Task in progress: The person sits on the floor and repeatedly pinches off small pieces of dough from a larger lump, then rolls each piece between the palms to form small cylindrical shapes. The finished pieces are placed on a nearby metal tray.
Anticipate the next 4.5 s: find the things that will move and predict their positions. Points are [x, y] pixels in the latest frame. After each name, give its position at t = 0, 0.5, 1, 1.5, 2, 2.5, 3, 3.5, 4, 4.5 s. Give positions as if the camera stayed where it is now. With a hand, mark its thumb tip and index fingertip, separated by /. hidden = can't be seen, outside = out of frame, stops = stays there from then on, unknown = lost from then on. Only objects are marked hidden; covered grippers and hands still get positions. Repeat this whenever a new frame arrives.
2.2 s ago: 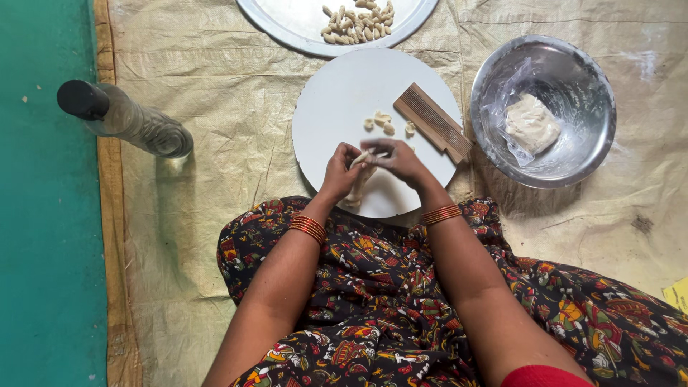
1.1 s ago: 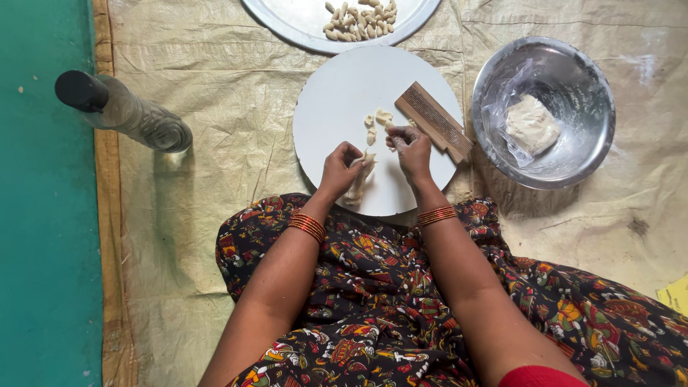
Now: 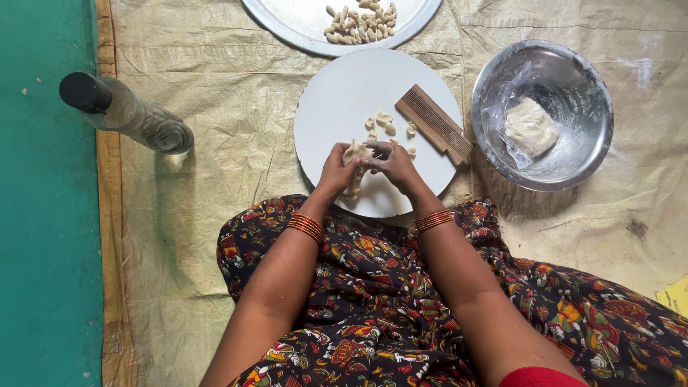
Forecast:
small triangular dough piece: hidden hidden hidden [377, 152] [425, 137] [386, 147] [382, 162] stops
left hand: [360, 158]/[356, 150] [360, 156]/[360, 152] [369, 165]/[369, 159] [365, 163]/[366, 156] [361, 164]/[361, 158] [355, 159]/[356, 152] [358, 158]/[354, 151] [360, 156]/[355, 151] [365, 162]/[363, 157] [356, 155]/[359, 149]
right hand: [366, 162]/[366, 147] [364, 160]/[367, 149] [398, 144]/[395, 140] [376, 153]/[370, 145] [426, 134]/[423, 128] [383, 145]/[379, 141] [378, 144]/[375, 136] [365, 157]/[363, 154] [387, 142]/[385, 137] [387, 140]/[386, 134]

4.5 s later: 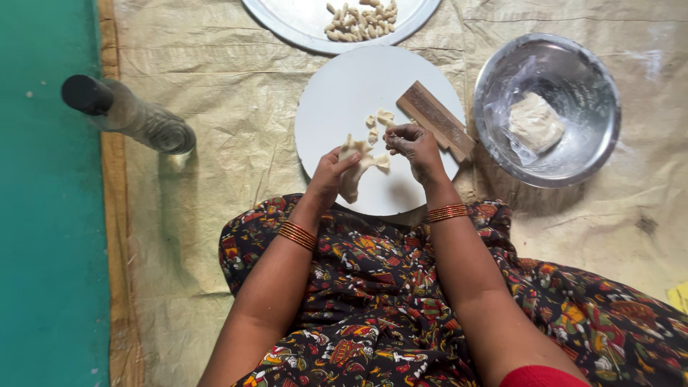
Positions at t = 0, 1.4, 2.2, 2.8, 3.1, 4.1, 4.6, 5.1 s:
small dough piece: hidden hidden hidden hidden hidden hidden [380, 139] [420, 121]
left hand: [358, 155]/[361, 149] [355, 156]/[358, 157] [359, 159]/[360, 158] [355, 162]/[358, 161] [342, 154]/[345, 154] [361, 161]/[366, 167] [362, 162]/[367, 166] [349, 151]/[356, 152]
right hand: [389, 140]/[388, 133] [387, 129]/[381, 123] [362, 157]/[362, 152] [419, 127]/[411, 121] [407, 135]/[407, 131] [364, 160]/[358, 146] [378, 141]/[374, 137] [420, 121]/[422, 117]

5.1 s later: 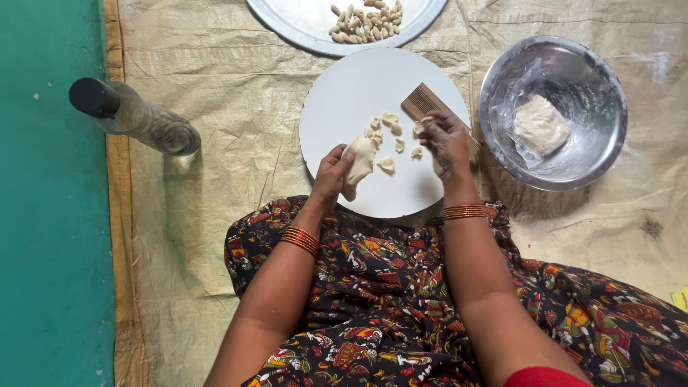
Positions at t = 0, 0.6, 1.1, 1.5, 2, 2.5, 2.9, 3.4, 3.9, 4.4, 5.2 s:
small dough piece: [426, 121] [383, 138] [342, 133] stops
small dough piece: hidden hidden hidden [373, 148] [434, 128] [391, 143] [375, 146] [373, 149] [372, 153] stops
small dough piece: hidden hidden hidden hidden hidden hidden hidden hidden [390, 138] [403, 131] [353, 136]
left hand: [353, 152]/[361, 153] [342, 149]/[347, 147] [367, 158]/[361, 155] [366, 162]/[362, 162] [368, 170]/[366, 166] [362, 160]/[367, 156] [363, 163]/[368, 162] [369, 167]/[367, 166] [373, 170]/[370, 169] [352, 154]/[351, 153] [364, 169]/[364, 162]
right hand: [425, 122]/[427, 118] [388, 138]/[386, 129] [365, 160]/[364, 158] [371, 155]/[372, 149] [431, 128]/[429, 121] [396, 142]/[393, 136] [384, 145]/[379, 132] [373, 162]/[371, 152] [391, 140]/[388, 138] [408, 134]/[403, 129] [369, 159]/[367, 154]

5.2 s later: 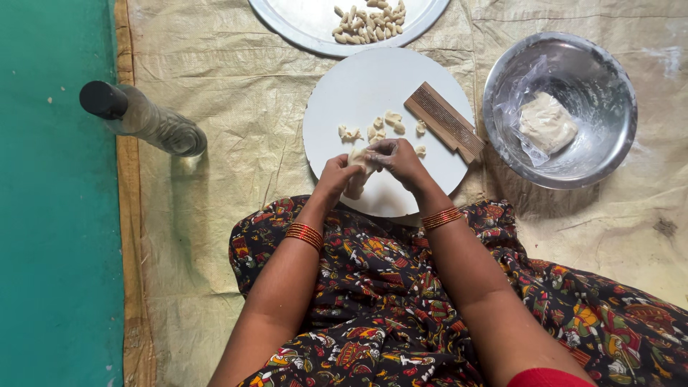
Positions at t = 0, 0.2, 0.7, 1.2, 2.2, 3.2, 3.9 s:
large stretched piece of dough: [360, 170] [359, 166] [365, 163] [359, 164] [360, 166] [343, 163] [356, 168]
small dough piece: hidden hidden hidden hidden [404, 135] [375, 123] [368, 123]
left hand: [362, 168]/[363, 162] [360, 167]/[361, 161] [368, 166]/[369, 160] [359, 160]/[362, 153] [364, 167]/[362, 163] [350, 157]/[350, 156] [361, 165]/[355, 161]
right hand: [367, 158]/[365, 153] [367, 164]/[367, 153] [380, 148]/[377, 142] [395, 140]/[392, 137] [405, 136]/[402, 132] [376, 127]/[373, 122] [363, 159]/[364, 152]

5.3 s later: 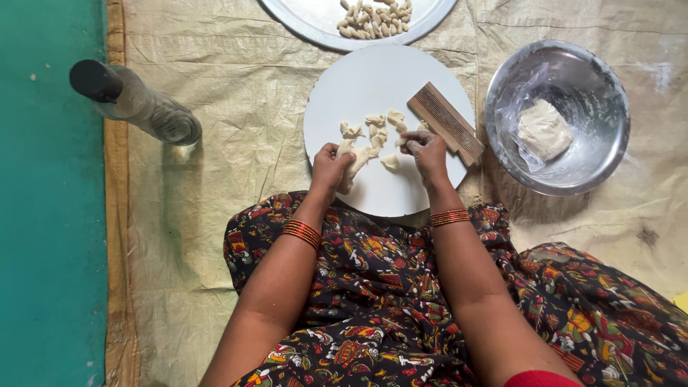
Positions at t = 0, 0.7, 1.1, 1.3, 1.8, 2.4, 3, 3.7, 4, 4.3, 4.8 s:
large stretched piece of dough: [353, 163] [360, 163] [363, 164] [362, 160] [376, 173] [358, 157] [360, 159] [365, 161] [362, 159] [365, 161] [370, 173]
small dough piece: hidden hidden hidden [378, 153] [416, 138] [408, 155] stops
small dough piece: hidden hidden hidden hidden hidden hidden [375, 158] [426, 137] [413, 163] [409, 173] [409, 173]
left hand: [352, 155]/[347, 152] [367, 163]/[362, 154] [367, 165]/[366, 162] [368, 162]/[368, 158] [375, 177]/[376, 171] [362, 156]/[362, 151] [370, 160]/[368, 155] [371, 168]/[370, 157] [361, 155]/[367, 149] [361, 154]/[363, 150] [375, 166]/[374, 169]
right hand: [406, 141]/[402, 135] [368, 158]/[368, 158] [371, 163]/[373, 156] [372, 157]/[374, 149] [418, 138]/[411, 137] [411, 159]/[405, 153] [373, 161]/[374, 157] [418, 138]/[418, 133] [412, 165]/[415, 159] [406, 161]/[407, 156] [375, 165]/[375, 156]

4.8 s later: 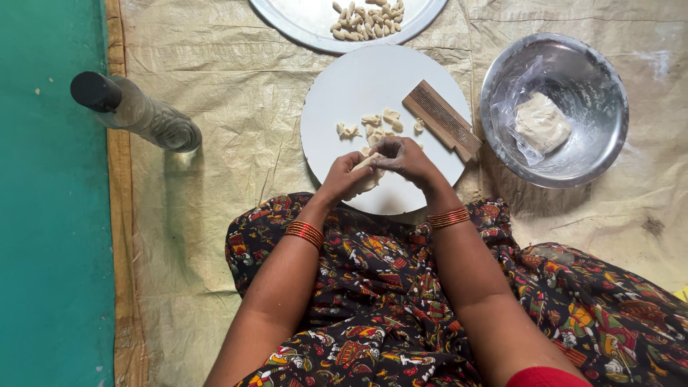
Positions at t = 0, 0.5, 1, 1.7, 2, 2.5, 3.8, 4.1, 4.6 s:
small dough piece: hidden [389, 136] [429, 136] [419, 143] stops
small dough piece: hidden hidden hidden hidden [375, 155] [405, 141] hidden [431, 158] [431, 158]
right hand: [372, 163]/[373, 155] [387, 140]/[386, 138] [426, 133]/[426, 131] [372, 157]/[371, 151] [370, 161]/[367, 151] [401, 137]/[398, 135] [400, 149]/[399, 145] [374, 165]/[375, 158] [371, 157]/[370, 150]

